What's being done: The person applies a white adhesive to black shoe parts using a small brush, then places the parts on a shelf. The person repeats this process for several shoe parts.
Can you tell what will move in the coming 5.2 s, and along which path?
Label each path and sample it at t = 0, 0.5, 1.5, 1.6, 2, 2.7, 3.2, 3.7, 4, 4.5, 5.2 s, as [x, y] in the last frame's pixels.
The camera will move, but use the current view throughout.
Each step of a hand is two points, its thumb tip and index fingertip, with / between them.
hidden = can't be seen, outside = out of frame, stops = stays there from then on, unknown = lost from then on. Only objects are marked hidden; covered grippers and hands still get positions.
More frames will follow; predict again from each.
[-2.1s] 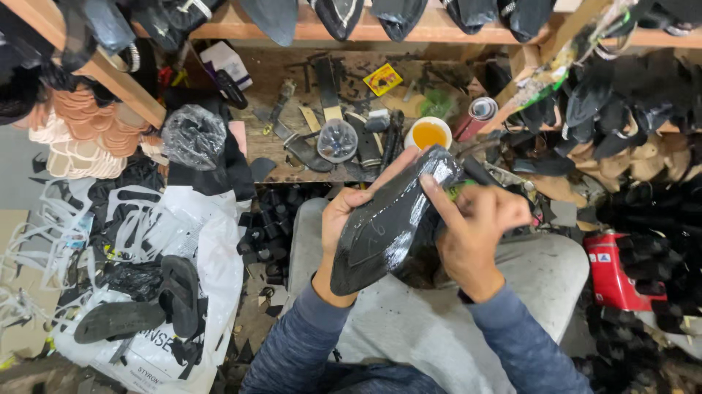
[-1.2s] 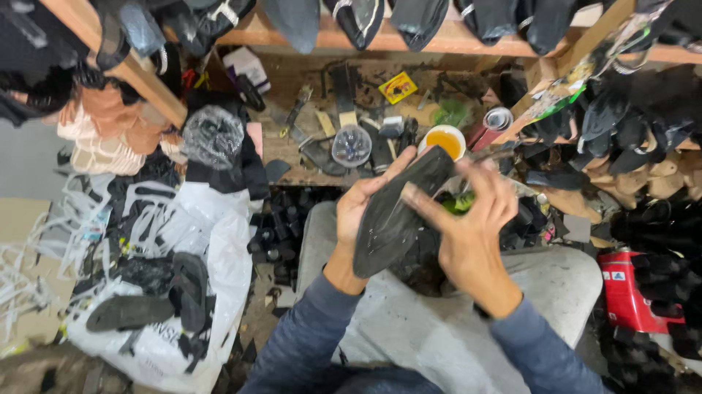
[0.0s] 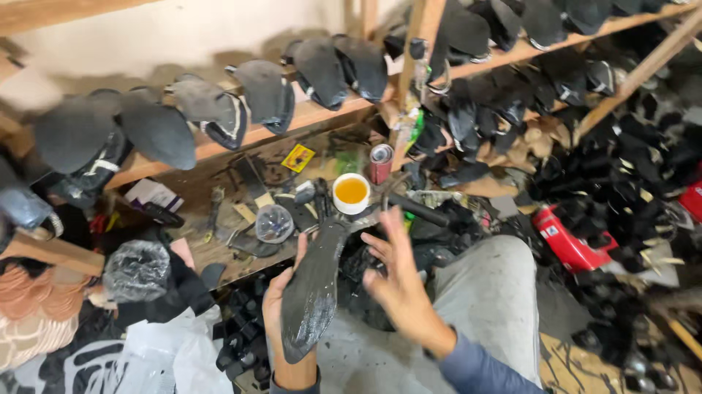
black pointed shoe: [314, 288] [417, 287] [553, 113] [559, 104] [581, 75] hidden hidden hidden hidden hidden hidden
left hand: [288, 269]/[308, 235] [385, 316]/[397, 297] [547, 134]/[547, 118] [554, 125]/[551, 112] [595, 74]/[591, 76] [556, 126]/[563, 115] [346, 277]/[350, 262] [258, 376]/[253, 355] [371, 329]/[366, 286] [250, 344]/[227, 339] [239, 363]/[255, 340]
right hand: [367, 278]/[395, 215] [474, 259]/[497, 235] [551, 202]/[556, 203] [551, 204]/[554, 205] [565, 217]/[564, 214] [534, 197]/[531, 195] [506, 162]/[517, 155] [418, 201]/[433, 171] [355, 285]/[365, 227] [362, 291]/[371, 251] [372, 250]/[375, 211]

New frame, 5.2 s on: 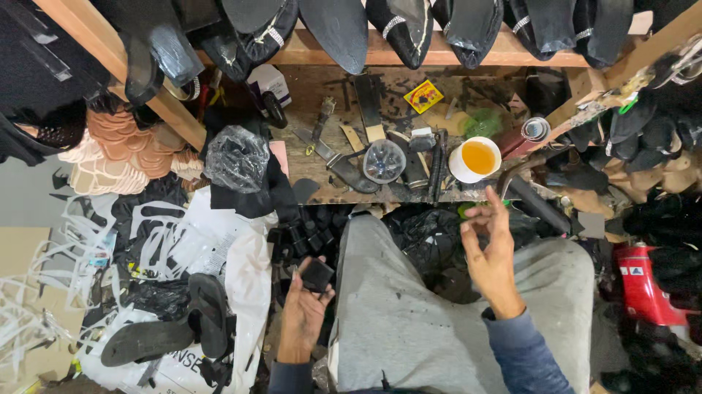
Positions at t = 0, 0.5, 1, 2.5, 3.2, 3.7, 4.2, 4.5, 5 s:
black block heel: [317, 276] [347, 282] [372, 264] [470, 260] [457, 260] [463, 265] [465, 274] [452, 268] [445, 262]
left hand: [293, 275]/[309, 260] [337, 281]/[346, 254] [390, 281]/[368, 238] [477, 286]/[461, 258] [467, 287]/[449, 249] [464, 295]/[450, 238] [460, 290]/[456, 238] [421, 258]/[453, 238] [412, 240]/[447, 246]
right hand: [466, 226]/[490, 189] [461, 172]/[476, 145] [467, 172]/[473, 161] [545, 315]/[505, 237] [527, 325]/[486, 243] [525, 319]/[488, 248] [514, 333]/[476, 273] [499, 322]/[471, 258] [482, 320]/[463, 267]

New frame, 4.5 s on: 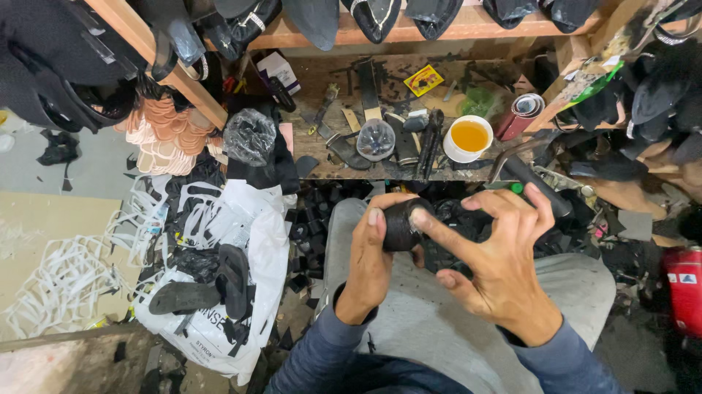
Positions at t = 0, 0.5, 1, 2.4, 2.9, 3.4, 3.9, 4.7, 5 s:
black block heel: [405, 225] [408, 225] [414, 238] [406, 214] [346, 176] hidden hidden hidden [321, 65]
purple and white cardboard box: [279, 72] [279, 72] [279, 72] [279, 72] [279, 72] [279, 72] [279, 72] [243, 93] [247, 110]
left hand: [371, 212]/[413, 201] [375, 201]/[415, 212] [394, 202]/[417, 222] [369, 197]/[404, 204] [354, 181]/[350, 166] [337, 61]/[322, 55] [304, 96]/[284, 81] [226, 51]/[223, 55] [218, 83]/[220, 92]
right hand: [436, 273]/[422, 217] [425, 273]/[414, 225] [438, 281]/[415, 224] [424, 241]/[426, 192] [494, 251]/[490, 216] [479, 274]/[476, 248] [482, 268]/[482, 241] [477, 263]/[474, 239] [476, 262]/[471, 241]

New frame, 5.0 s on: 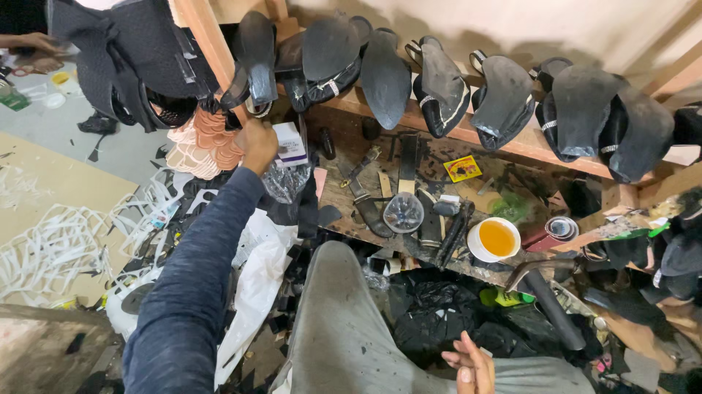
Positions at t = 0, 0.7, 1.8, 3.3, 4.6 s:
purple and white cardboard box: [287, 144] [229, 220] [246, 372] stops
black block heel: hidden hidden hidden [323, 323] [385, 288]
left hand: [270, 113]/[267, 121] [208, 237]/[223, 226] [292, 324]/[275, 292] [337, 333]/[317, 311] [377, 302]/[379, 261]
right hand: [468, 361]/[468, 336] [472, 359]/[471, 327] [453, 331]/[460, 301] [514, 186]/[537, 164] [513, 264]/[499, 245]

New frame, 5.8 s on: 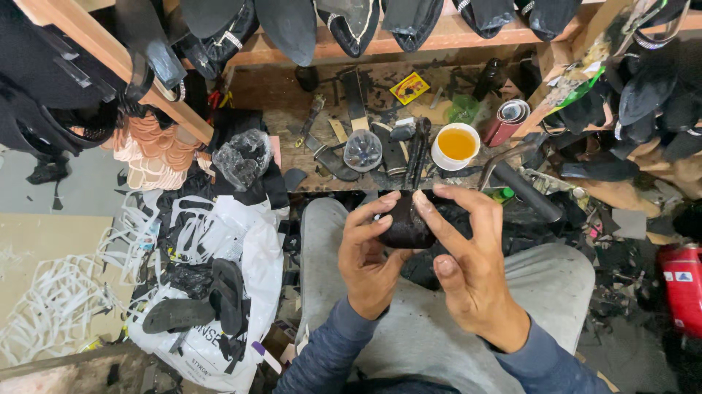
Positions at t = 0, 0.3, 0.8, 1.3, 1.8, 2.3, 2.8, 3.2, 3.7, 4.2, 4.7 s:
black block heel: [406, 223] [401, 226] [396, 226] [391, 224] [389, 219] [391, 239] [381, 220] [380, 216] [338, 182] [279, 87] [277, 81]
left hand: [423, 247]/[388, 222] [408, 248]/[389, 210] [393, 245]/[384, 200] [367, 233]/[393, 196] [356, 214]/[393, 200] [371, 209]/[397, 232] [351, 204]/[385, 211] [349, 209]/[377, 194] [323, 195]/[343, 181] [298, 80]/[272, 77] [288, 109]/[257, 86]
right hand: [445, 258]/[420, 201] [457, 261]/[420, 214] [443, 266]/[411, 210] [433, 271]/[403, 220] [428, 283]/[391, 235] [424, 269]/[395, 230] [423, 273]/[396, 227] [403, 271]/[380, 230] [416, 236]/[394, 206] [508, 244]/[501, 219] [516, 229]/[521, 199]

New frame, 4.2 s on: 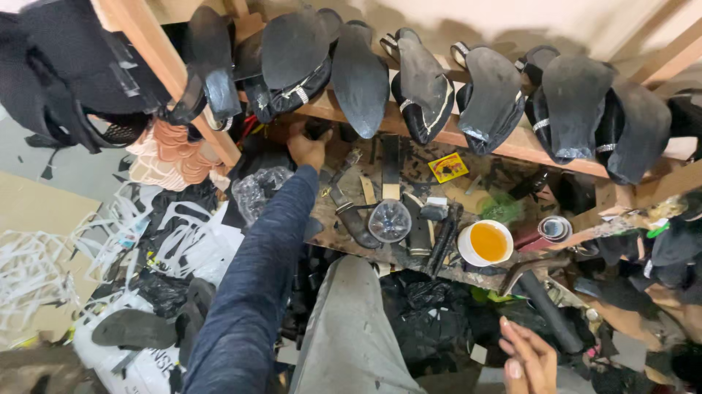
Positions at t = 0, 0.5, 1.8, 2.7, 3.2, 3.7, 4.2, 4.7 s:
black block heel: hidden hidden [288, 316] [378, 314] [379, 306] [306, 330] [315, 311] [411, 333]
left hand: [335, 125]/[310, 115] [319, 152]/[295, 124] [266, 331]/[273, 314] [373, 345]/[368, 297] [374, 322]/[367, 280] [295, 341]/[302, 314] [318, 320]/[317, 294] [422, 365]/[393, 324]
right hand: [515, 356]/[511, 324] [527, 343]/[537, 310] [482, 308]/[507, 271] [487, 308]/[477, 291] outside/[487, 326] [475, 246]/[487, 224] [487, 255]/[490, 244] outside/[440, 333]

